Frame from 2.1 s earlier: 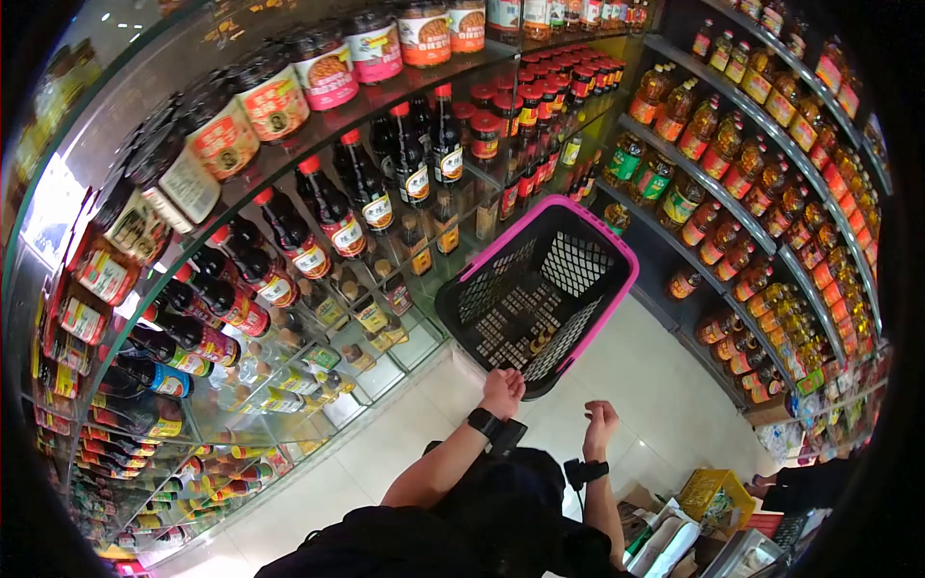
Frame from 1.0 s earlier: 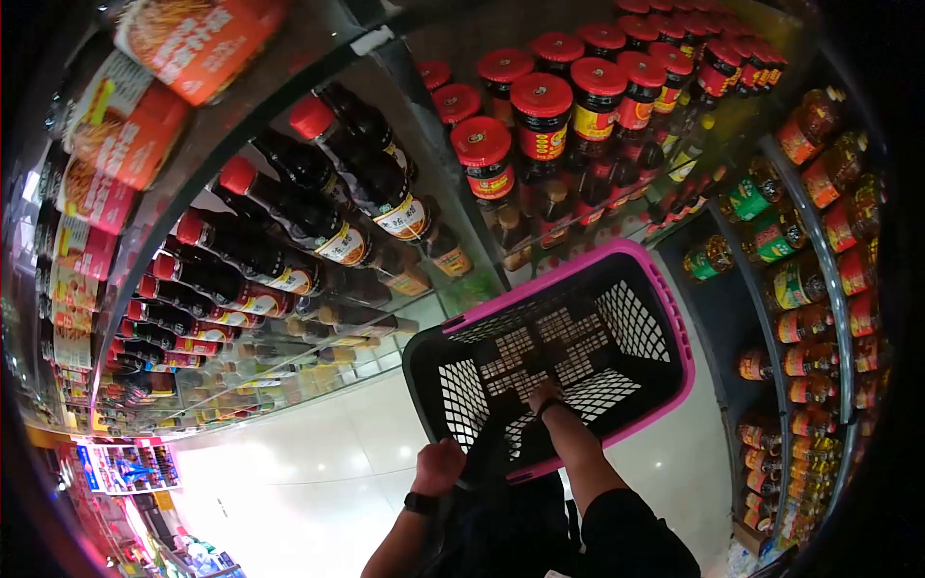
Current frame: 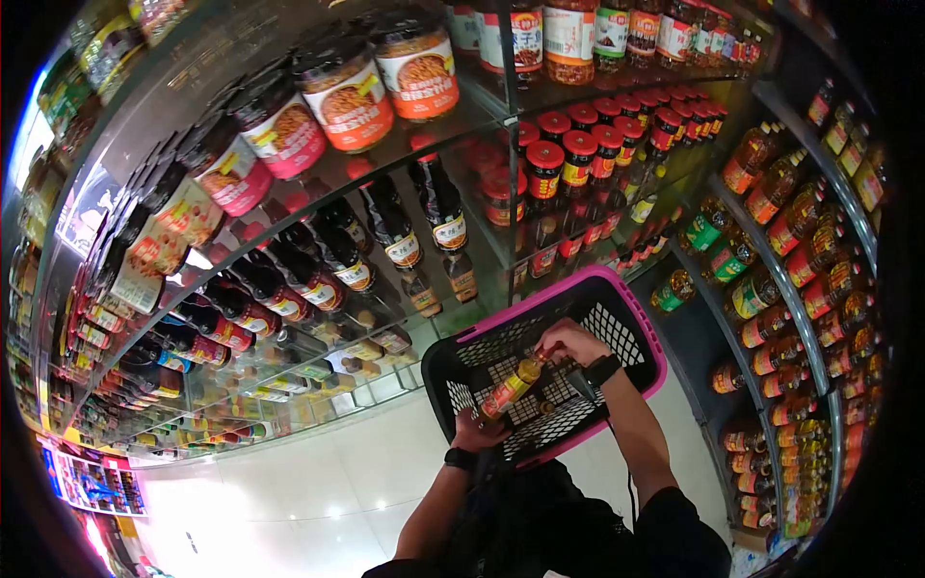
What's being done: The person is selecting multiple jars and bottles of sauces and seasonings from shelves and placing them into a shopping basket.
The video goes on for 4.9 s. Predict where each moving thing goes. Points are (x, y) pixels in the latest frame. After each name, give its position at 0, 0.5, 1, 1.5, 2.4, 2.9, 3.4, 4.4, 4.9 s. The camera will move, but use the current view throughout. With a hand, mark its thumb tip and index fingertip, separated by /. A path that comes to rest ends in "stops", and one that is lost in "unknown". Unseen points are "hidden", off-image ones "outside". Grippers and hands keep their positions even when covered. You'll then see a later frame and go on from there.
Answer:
red-capped bottle with orange label: (510, 390) (509, 403) (511, 429) (514, 461) (435, 511) (368, 542) (279, 532) (197, 498) (135, 476)
left hand: (472, 408)/(488, 411) (478, 414)/(494, 408) (477, 442)/(487, 439) (507, 486)/(495, 477) (425, 529)/(424, 524) (349, 562)/(352, 558) (282, 554)/(278, 548) (192, 512)/(195, 508) (137, 492)/(139, 487)
right hand: (547, 341)/(542, 349) (537, 365)/(530, 364) (516, 418)/(527, 397) (518, 443)/(524, 427) (432, 493)/(434, 503) (351, 523)/(354, 532) (242, 510)/(247, 518) (171, 474)/(174, 479) (109, 455)/(113, 460)

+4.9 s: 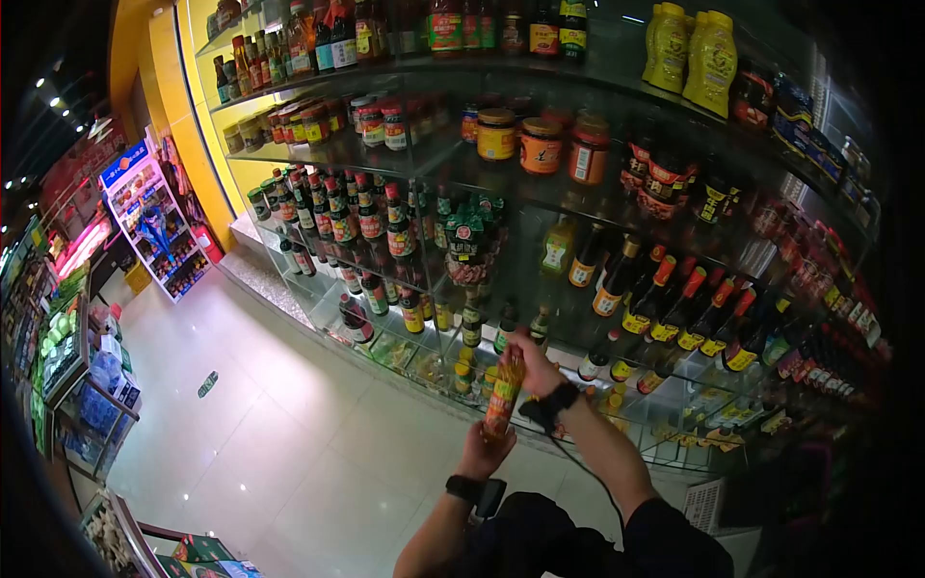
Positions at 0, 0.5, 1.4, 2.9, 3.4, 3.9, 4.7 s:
red-capped bottle with orange label: (504, 393) (495, 286) (507, 231) (507, 233) (507, 233) (507, 233) hidden
left hand: (510, 425)/(501, 415) (477, 310)/(491, 308) (496, 244)/(503, 244) (467, 271)/(485, 273) (454, 407)/(456, 410) (554, 453)/(560, 454) (692, 537)/(695, 540)
right hand: (508, 329)/(511, 344) (494, 227)/(494, 235) (504, 181)/(506, 187) (503, 219)/(518, 194) (506, 420)/(510, 427) (592, 483)/(597, 491) (688, 577)/outside

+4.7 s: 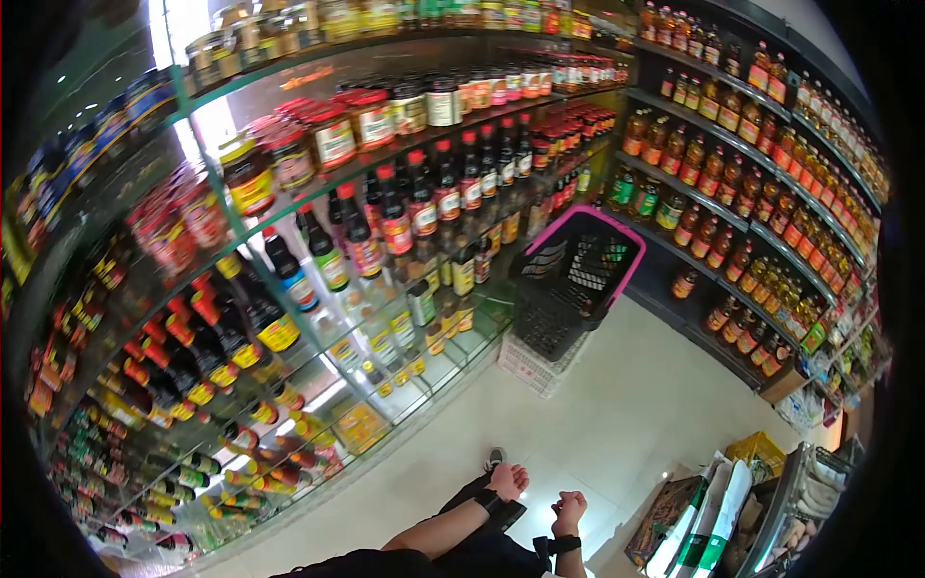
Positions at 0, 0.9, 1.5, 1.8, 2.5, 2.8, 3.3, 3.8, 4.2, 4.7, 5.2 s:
red-capped bottle with yellow label: hidden (584, 303) (584, 303) (582, 295) (578, 274) (583, 246) (587, 251) (590, 268) (588, 288) (581, 350) (539, 416)
left hand: (510, 463)/(517, 463) (567, 299)/(571, 298) (570, 264)/(575, 262) (569, 257)/(574, 258) (568, 268)/(573, 269) (569, 245)/(575, 254) (590, 235)/(589, 241) (586, 254)/(584, 260) (590, 276)/(589, 279) (569, 373)/(568, 363) (536, 452)/(539, 443)
right hand: (562, 490)/(568, 494) (628, 288)/(633, 288) (583, 256)/(585, 256) (583, 277)/(583, 277) (580, 248)/(584, 249) (599, 187)/(603, 191) (598, 200)/(597, 207) (608, 217)/(605, 227) (606, 234)/(607, 244) (591, 290)/(597, 299) (528, 362)/(540, 369)

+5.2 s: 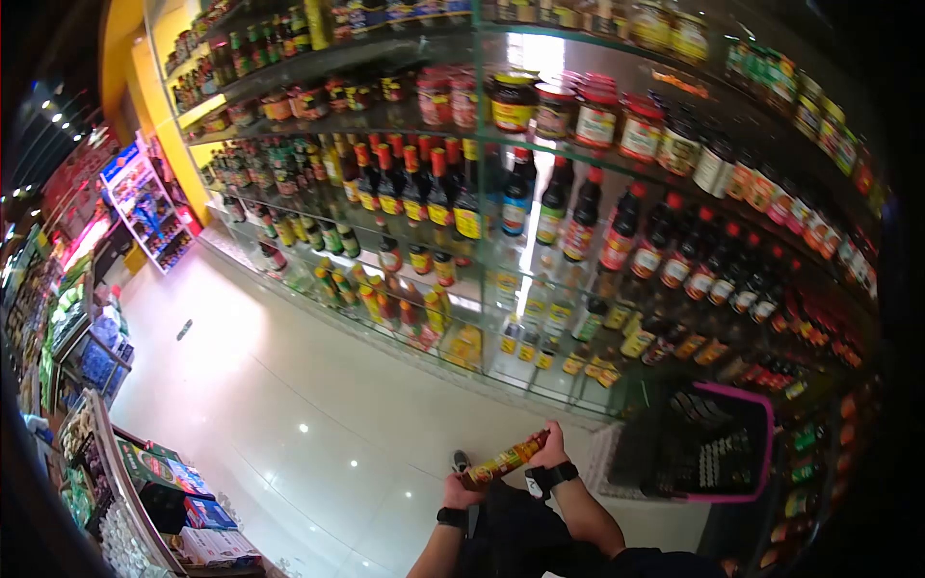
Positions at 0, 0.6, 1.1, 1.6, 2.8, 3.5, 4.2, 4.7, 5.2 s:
red-capped bottle with yellow label: (504, 461) (388, 378) (352, 348) (271, 291) (277, 155) (276, 153) (279, 139) stops
left hand: (461, 466)/(472, 465) (356, 400)/(358, 394) (337, 359)/(341, 355) (266, 314)/(273, 311) (270, 171)/(282, 174) (273, 168)/(275, 168) (259, 203)/(261, 203) (267, 256)/(267, 255) (298, 239)/(298, 238)
right hand: (548, 417)/(545, 430) (413, 333)/(414, 342) (376, 312)/(376, 318) (270, 254)/(273, 257) (268, 127)/(271, 130) (271, 136)/(277, 135) (267, 170)/(272, 167) (302, 269)/(303, 268) (355, 253)/(362, 253)

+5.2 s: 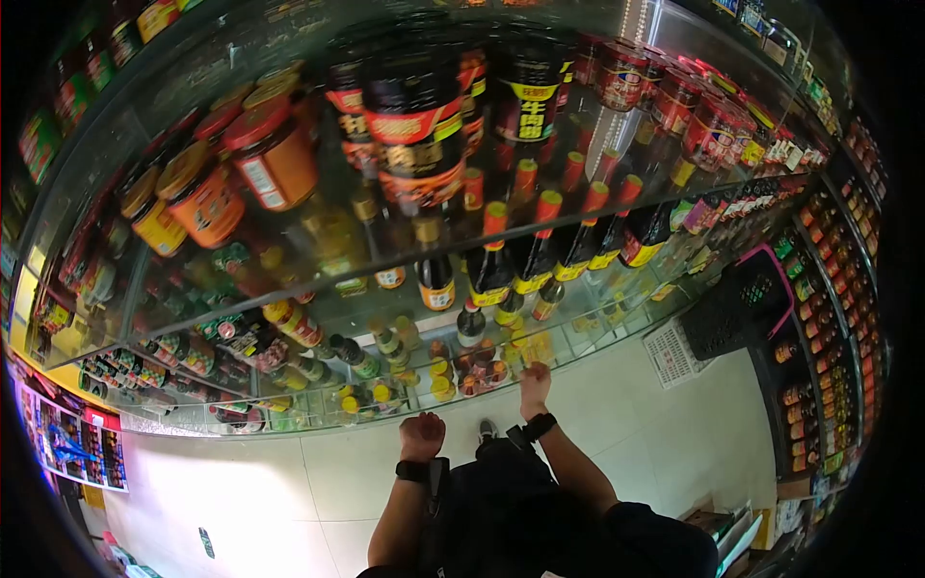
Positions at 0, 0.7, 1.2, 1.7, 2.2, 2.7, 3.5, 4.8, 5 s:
dark bottle with green label: (356, 358) (356, 358) (356, 358) (356, 358) (354, 357) (352, 361) (384, 417) (688, 396) (723, 372)
dark bottle with gold cap: (390, 345) (390, 345) (390, 345) (405, 346) (406, 348) (418, 348) (483, 417) (695, 461) (720, 453)
left hand: (419, 413)/(420, 412) (467, 371)/(472, 372) (408, 397)/(413, 392) (368, 371)/(362, 366) (367, 335)/(342, 332) (352, 330)/(349, 338) (361, 388)/(369, 398) (695, 366)/(691, 374) (726, 346)/(723, 354)
right hand: (524, 366)/(531, 359) (473, 310)/(492, 283) (423, 349)/(429, 317) (376, 334)/(384, 327) (395, 339)/(399, 337) (402, 337)/(406, 335) (478, 386)/(482, 393) (738, 437)/(737, 442) (758, 431)/(758, 434)

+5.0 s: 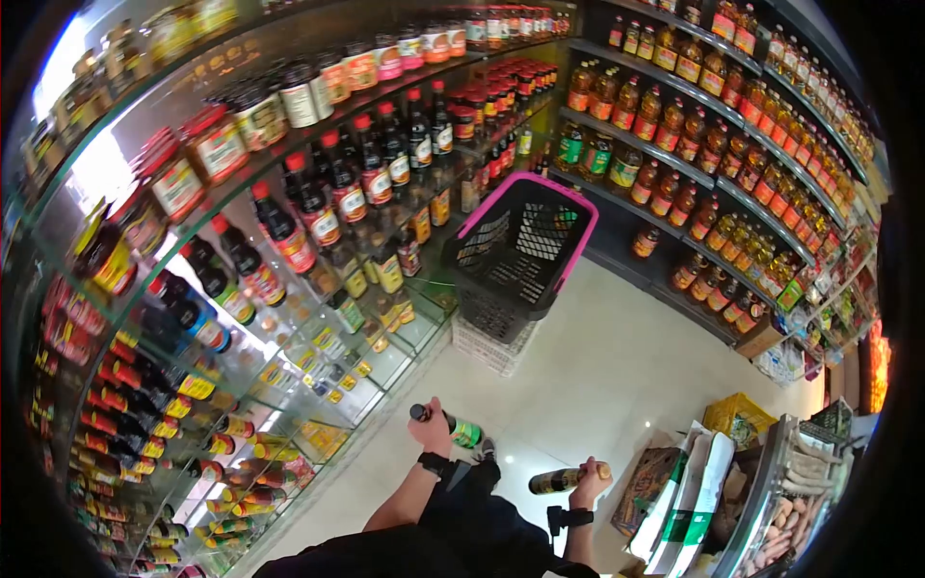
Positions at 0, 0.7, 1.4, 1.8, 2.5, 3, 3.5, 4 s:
dark bottle with green label: (452, 426) (520, 262) (512, 220) (504, 219) (512, 252) (518, 252) (514, 264) (512, 271)
dark bottle with gold cap: (561, 480) (640, 302) (575, 176) (538, 201) (525, 253) (526, 246) (528, 259) (524, 270)
left hand: (433, 396)/(435, 407) (502, 241)/(504, 251) (499, 209)/(500, 215) (502, 212)/(501, 218) (509, 254)/(507, 256) (519, 257)/(514, 258) (520, 271)/(512, 272) (516, 283)/(511, 279)
right hand: (589, 457)/(589, 463) (659, 274)/(658, 280) (576, 159)/(578, 162) (524, 200)/(529, 201) (525, 256)/(522, 253) (528, 249)/(521, 243) (531, 260)/(528, 259) (530, 270)/(525, 270)

